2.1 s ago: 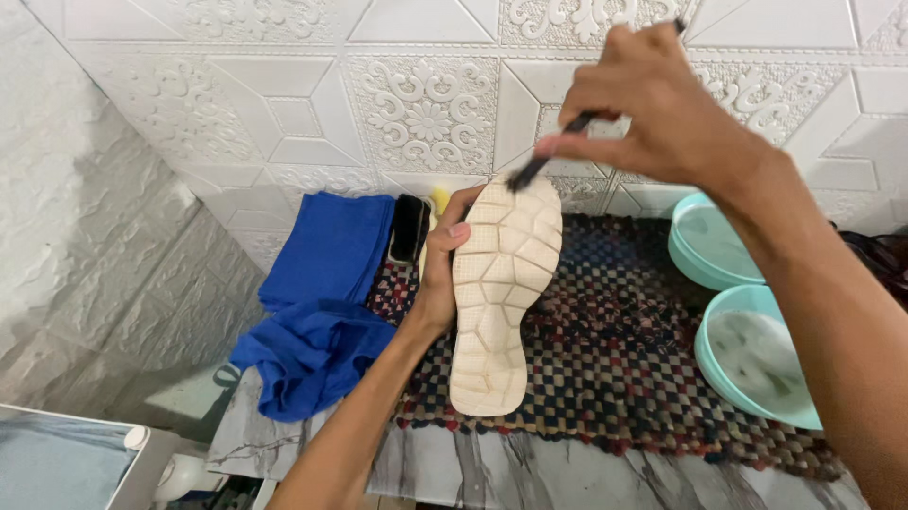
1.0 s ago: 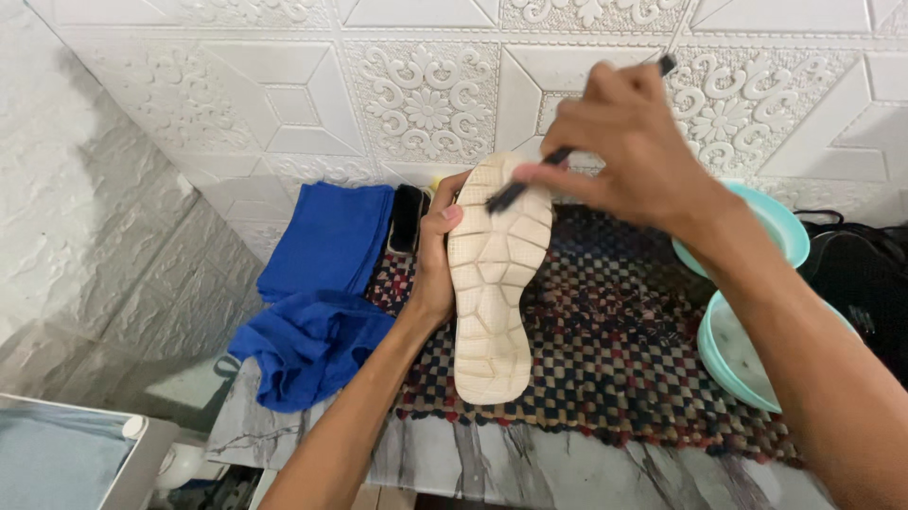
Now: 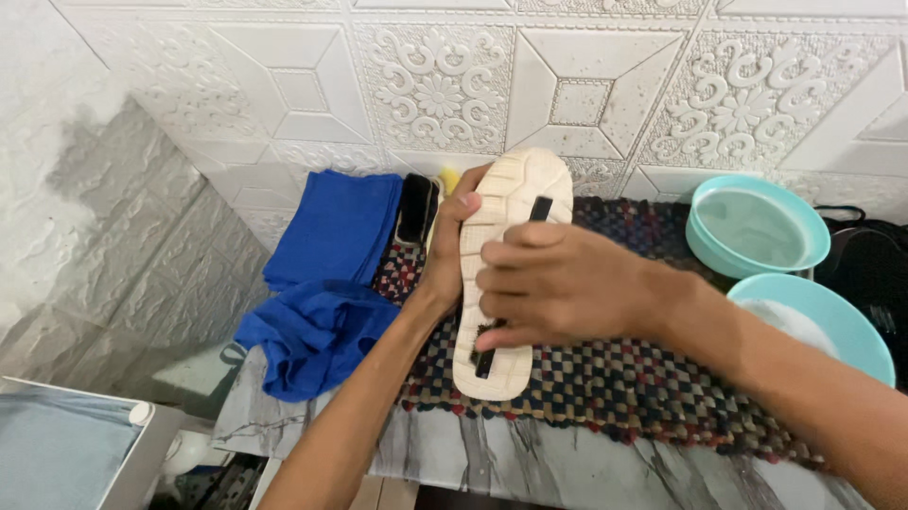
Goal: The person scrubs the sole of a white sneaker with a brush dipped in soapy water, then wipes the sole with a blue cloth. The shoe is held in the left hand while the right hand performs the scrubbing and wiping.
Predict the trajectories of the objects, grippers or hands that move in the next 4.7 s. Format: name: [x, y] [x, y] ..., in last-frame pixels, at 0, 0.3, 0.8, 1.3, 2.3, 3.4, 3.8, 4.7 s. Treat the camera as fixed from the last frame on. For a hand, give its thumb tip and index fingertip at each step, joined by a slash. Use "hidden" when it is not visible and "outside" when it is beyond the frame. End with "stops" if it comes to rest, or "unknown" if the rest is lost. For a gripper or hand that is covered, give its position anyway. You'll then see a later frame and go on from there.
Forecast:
sneaker with white sole: [478, 269] [493, 268] [503, 266] [502, 265] [499, 272] [525, 275] stops
slim black scrubbing brush: [512, 288] [520, 321] [835, 199] [902, 262] [611, 231] [597, 178] [645, 190] [599, 193]
left hand: [472, 202]/[509, 180] [470, 201]/[506, 175] [467, 199]/[495, 191] [461, 202]/[484, 198] [461, 202]/[483, 213] [504, 217]/[541, 190] [495, 212]/[534, 182] [495, 212]/[529, 183]
right hand: [473, 358]/[507, 314] [488, 355]/[526, 325] [835, 209]/[822, 195] outside [577, 253]/[591, 237] [572, 178]/[579, 182] [630, 183]/[635, 196] [560, 188]/[577, 197]

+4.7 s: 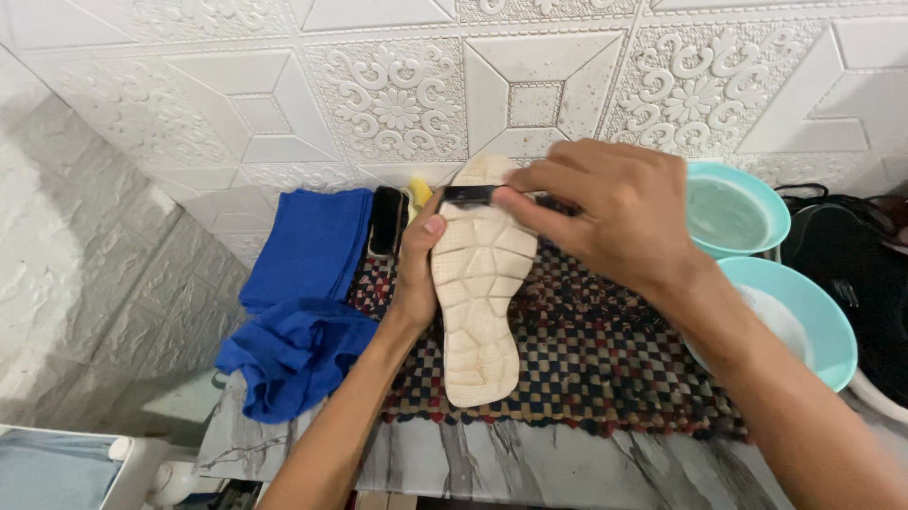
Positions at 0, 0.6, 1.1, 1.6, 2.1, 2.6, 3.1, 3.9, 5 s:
slim black scrubbing brush: [536, 198] [544, 204] [582, 215] [749, 185] [798, 230] [820, 317] [616, 240] [516, 220] [559, 237]
left hand: [444, 223]/[480, 191] [447, 225]/[484, 193] [437, 225]/[472, 189] [416, 216]/[442, 220] [413, 211]/[439, 228] [422, 213]/[468, 206] [423, 209]/[454, 226] [431, 212]/[474, 189] [449, 207]/[501, 174]
right hand: [497, 196]/[517, 203] [508, 201]/[524, 204] [562, 214]/[578, 218] [748, 208]/[755, 185] [794, 245]/[786, 224] [835, 337]/[823, 310] [610, 251]/[590, 239] [485, 224]/[476, 242] [521, 228]/[524, 222]

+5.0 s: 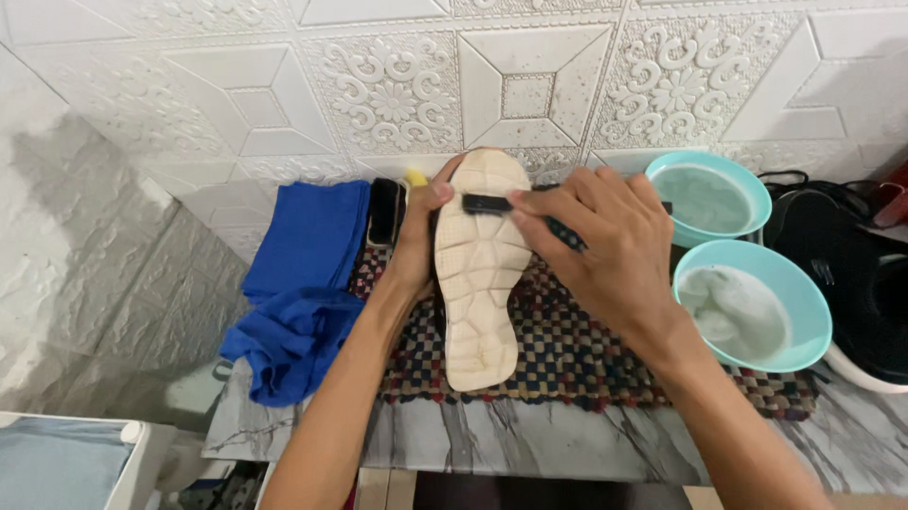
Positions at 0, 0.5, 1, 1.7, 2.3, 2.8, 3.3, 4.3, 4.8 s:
sneaker with white sole: [477, 269] [488, 286] [474, 283] [460, 271] [470, 275] [469, 272] [476, 282] [487, 284] [480, 278]
slim black scrubbing brush: [553, 220] [593, 238] [560, 253] [611, 301] [567, 254] [559, 257] [625, 188] [645, 143] [584, 191]
left hand: [449, 195]/[497, 163] [524, 209]/[565, 203] [505, 195]/[549, 188] [468, 182]/[516, 169] [478, 200]/[534, 186] [474, 193]/[529, 183] [489, 205]/[527, 194] [508, 219]/[542, 207] [484, 193]/[520, 197]
right hand: [518, 212]/[520, 207] [582, 246]/[576, 229] [538, 256]/[542, 258] [591, 301]/[587, 298] [546, 259]/[543, 239] [543, 258]/[541, 246] [597, 213]/[603, 209] [611, 162]/[611, 160] [546, 190]/[542, 196]

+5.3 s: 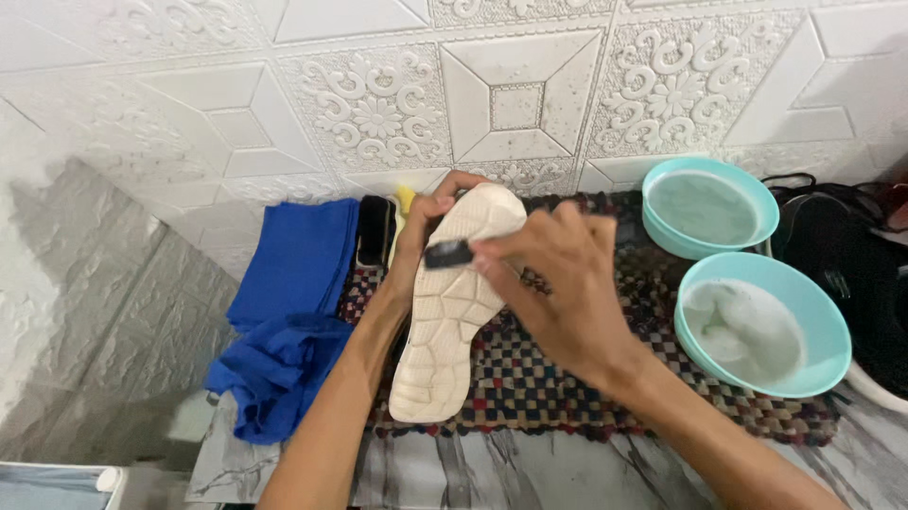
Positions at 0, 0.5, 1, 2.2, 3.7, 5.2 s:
slim black scrubbing brush: [511, 245] [480, 292] [688, 152] [887, 293] [600, 294] [591, 341]
left hand: [449, 204]/[492, 201] [448, 206]/[484, 210] [448, 205]/[482, 203] [451, 214]/[487, 220] [463, 215]/[505, 206] [451, 213]/[495, 202]
right hand: [481, 272]/[473, 257] [454, 312]/[454, 310] [647, 161]/[660, 156] [892, 315]/[884, 275] [583, 288]/[574, 295] [576, 355]/[571, 340]

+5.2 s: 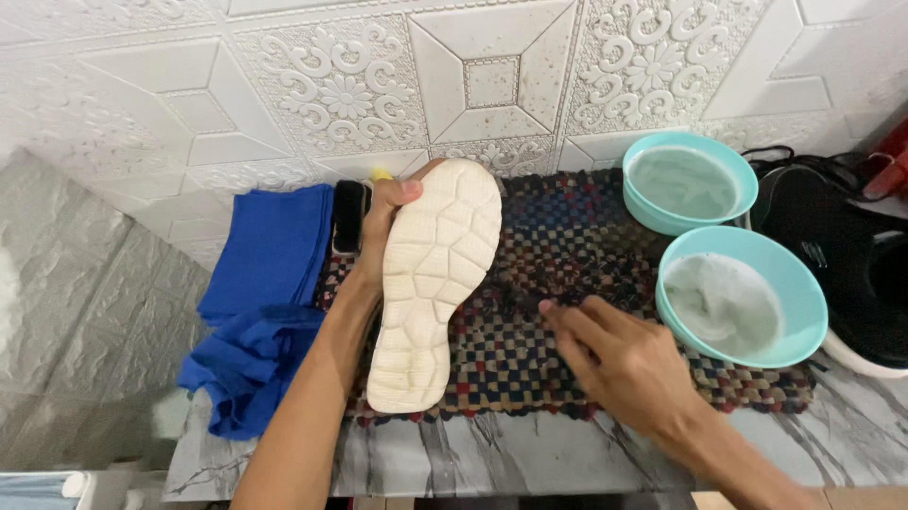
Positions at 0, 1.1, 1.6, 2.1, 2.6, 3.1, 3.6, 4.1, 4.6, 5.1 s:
sneaker with white sole: [426, 283] [440, 292] [445, 296] [433, 286] [438, 291] [439, 292] [437, 290] [442, 295] stops
slim black scrubbing brush: [570, 322] [524, 277] [524, 275] [578, 297] [548, 289] [733, 199] [779, 194] [783, 261] [519, 241] [554, 219]
left hand: [422, 194]/[469, 181] [450, 197]/[485, 173] [457, 209]/[502, 190] [438, 199]/[483, 186] [447, 206]/[493, 189] [448, 206]/[499, 193] [444, 203]/[487, 188] [452, 207]/[494, 200] [454, 203]/[496, 201] [452, 201]/[492, 193]
right hand: [556, 336]/[550, 321] [511, 281]/[495, 288] [502, 287]/[490, 273] [559, 303]/[551, 291] [534, 305]/[520, 285] [738, 218]/[721, 194] [788, 202]/[789, 182] [798, 285]/[787, 257] [471, 268]/[483, 259] [511, 230]/[530, 234]

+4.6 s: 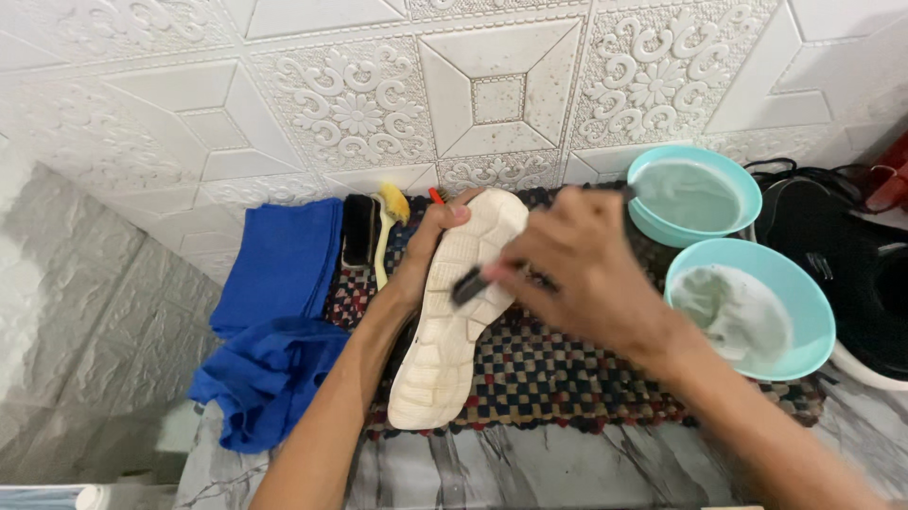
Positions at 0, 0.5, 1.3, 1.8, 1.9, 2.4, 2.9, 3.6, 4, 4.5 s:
slim black scrubbing brush: [528, 255] [563, 233] [547, 316] [545, 312] [495, 309] [486, 305] [510, 317] [536, 320] [502, 312] [577, 275]
left hand: [464, 218]/[505, 215] [462, 216]/[500, 207] [473, 221]/[507, 218] [481, 207]/[503, 212] [486, 215]/[510, 205] [483, 211]/[504, 200] [467, 213]/[495, 197] [466, 204]/[498, 188] [466, 211]/[503, 196] [476, 224]/[519, 222]
right hand: [481, 282]/[492, 273] [520, 244]/[539, 247] [519, 323]/[551, 323] [523, 310]/[542, 313] [468, 310]/[489, 311] [467, 311]/[478, 316] [483, 324]/[493, 323] [514, 321]/[528, 324] [482, 318]/[495, 323] [542, 295]/[538, 298]

